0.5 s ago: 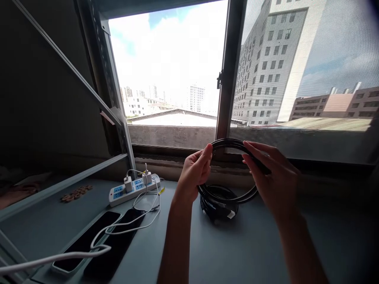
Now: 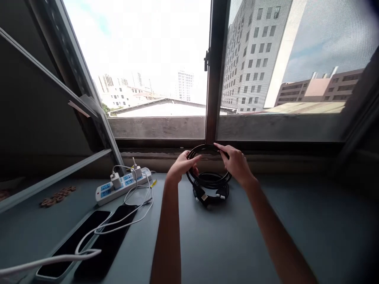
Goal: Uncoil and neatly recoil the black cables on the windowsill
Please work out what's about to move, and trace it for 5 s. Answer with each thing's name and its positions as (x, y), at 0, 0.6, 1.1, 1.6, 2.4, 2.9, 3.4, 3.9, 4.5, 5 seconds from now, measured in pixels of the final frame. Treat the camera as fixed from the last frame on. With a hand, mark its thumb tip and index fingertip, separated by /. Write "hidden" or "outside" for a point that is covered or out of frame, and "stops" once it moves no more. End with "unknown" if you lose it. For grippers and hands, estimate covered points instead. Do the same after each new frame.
black HDMI cable: (208, 168) (211, 186) (213, 185) (214, 186) (211, 186) (211, 187) (212, 187) (214, 188) (211, 187) (211, 185)
left hand: (202, 156)/(197, 156) (198, 185)/(200, 177) (210, 183)/(204, 171) (213, 198)/(216, 192) (219, 192)/(221, 195) (216, 196)/(225, 193) (220, 199)/(227, 193) (220, 196)/(226, 192) (225, 211)/(228, 192) (223, 204)/(229, 191)
right hand: (222, 152)/(215, 144) (219, 180)/(220, 178) (222, 179)/(223, 177) (229, 187)/(220, 178) (224, 196)/(222, 193) (231, 203)/(223, 195) (232, 203)/(224, 194) (229, 197)/(236, 200) (226, 191)/(231, 195) (225, 190)/(228, 193)

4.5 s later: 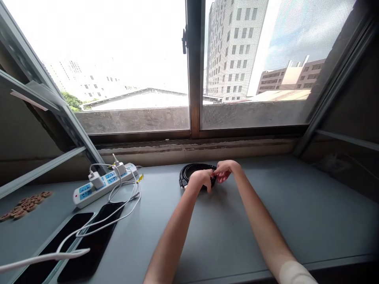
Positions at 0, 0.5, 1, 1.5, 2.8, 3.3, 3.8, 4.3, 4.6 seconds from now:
left hand: (210, 195)/(213, 179) (209, 190)/(213, 177) (206, 189)/(207, 172) (202, 192)/(201, 182) (195, 195)/(198, 181) (209, 209)/(210, 202) (202, 203)/(205, 197) (199, 200)/(204, 196) (199, 199)/(204, 195)
right hand: (211, 177)/(215, 181) (210, 176)/(213, 179) (210, 171)/(214, 175) (206, 178)/(213, 183) (211, 189)/(208, 181) (210, 188)/(215, 190) (210, 189)/(210, 186) (209, 191)/(205, 180) (208, 190)/(202, 182)

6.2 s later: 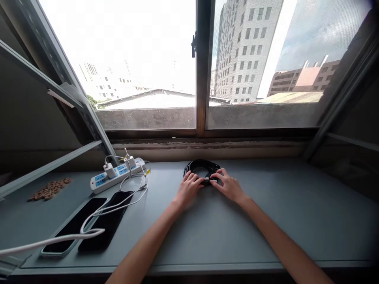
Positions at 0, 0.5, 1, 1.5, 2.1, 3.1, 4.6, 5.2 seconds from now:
left hand: (202, 184)/(205, 180) (190, 176)/(191, 170) (189, 176)/(187, 171) (195, 178)/(191, 169) (179, 171)/(179, 177) (189, 160)/(185, 174) (185, 170)/(185, 176) (177, 169)/(177, 177)
right hand: (211, 181)/(211, 179) (222, 172)/(222, 168) (219, 177)/(218, 175) (217, 177)/(214, 176) (221, 181)/(218, 183) (229, 185)/(232, 191) (232, 186)/(235, 192) (231, 186)/(235, 192)

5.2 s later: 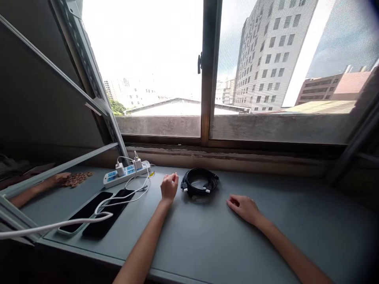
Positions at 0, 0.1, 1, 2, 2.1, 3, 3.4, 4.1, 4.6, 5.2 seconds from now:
black HDMI cable: (200, 181) (200, 181) (200, 181) (200, 181) (200, 181) (200, 181) (200, 181) (200, 180) (199, 181) (167, 177)
bundle of coiled black cables: (200, 184) (200, 184) (200, 184) (200, 184) (200, 184) (200, 184) (200, 184) (200, 183) (199, 183) (166, 180)
left hand: (176, 174)/(176, 183) (176, 176)/(177, 184) (179, 178)/(181, 182) (181, 178)/(185, 179) (180, 178)/(184, 178) (181, 180)/(185, 180) (178, 179)/(182, 180) (208, 195)/(202, 192) (207, 194)/(200, 193) (176, 182)/(173, 183)

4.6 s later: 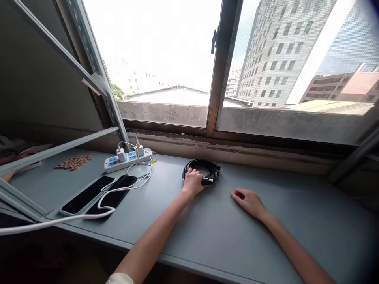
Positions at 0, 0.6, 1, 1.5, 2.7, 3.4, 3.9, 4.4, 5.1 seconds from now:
black HDMI cable: (201, 171) (168, 166) (168, 166) (165, 166) (173, 132) (204, 125) (210, 129) (224, 141) (220, 137)
bundle of coiled black cables: (201, 174) (167, 169) (167, 169) (164, 169) stops
left hand: (210, 184)/(202, 183) (178, 171)/(174, 171) (180, 172)/(174, 172) (176, 169)/(171, 170) (159, 119)/(164, 122) (153, 110)/(163, 112) unknown
right hand: (232, 193)/(237, 201) (234, 193)/(239, 201) (234, 193)/(239, 201) (234, 193)/(239, 201) (225, 187)/(225, 194) (275, 109)/(259, 103) (333, 129)/(296, 111) unknown

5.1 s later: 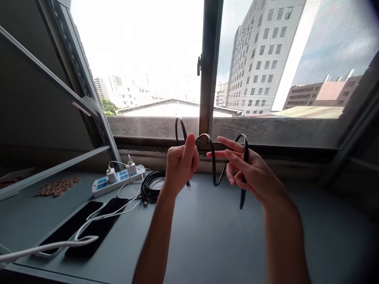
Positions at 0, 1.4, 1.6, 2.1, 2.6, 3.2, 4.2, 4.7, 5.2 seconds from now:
black HDMI cable: (210, 156) (223, 169) (226, 170) (209, 170) (234, 157) (229, 145) (207, 158) (209, 170) (211, 171)
left hand: (197, 137)/(194, 174) (214, 161)/(205, 138) (215, 164)/(213, 132) (196, 138)/(190, 162) (216, 156)/(218, 168) (208, 143)/(215, 157) (182, 147)/(190, 147) (197, 150)/(202, 148) (209, 149)/(208, 152)
right hand: (224, 151)/(218, 138) (227, 150)/(225, 145) (218, 157)/(219, 156) (210, 160)/(215, 166) (240, 146)/(258, 172) (244, 148)/(251, 169) (213, 154)/(217, 131) (214, 150)/(210, 143) (216, 147)/(216, 142)

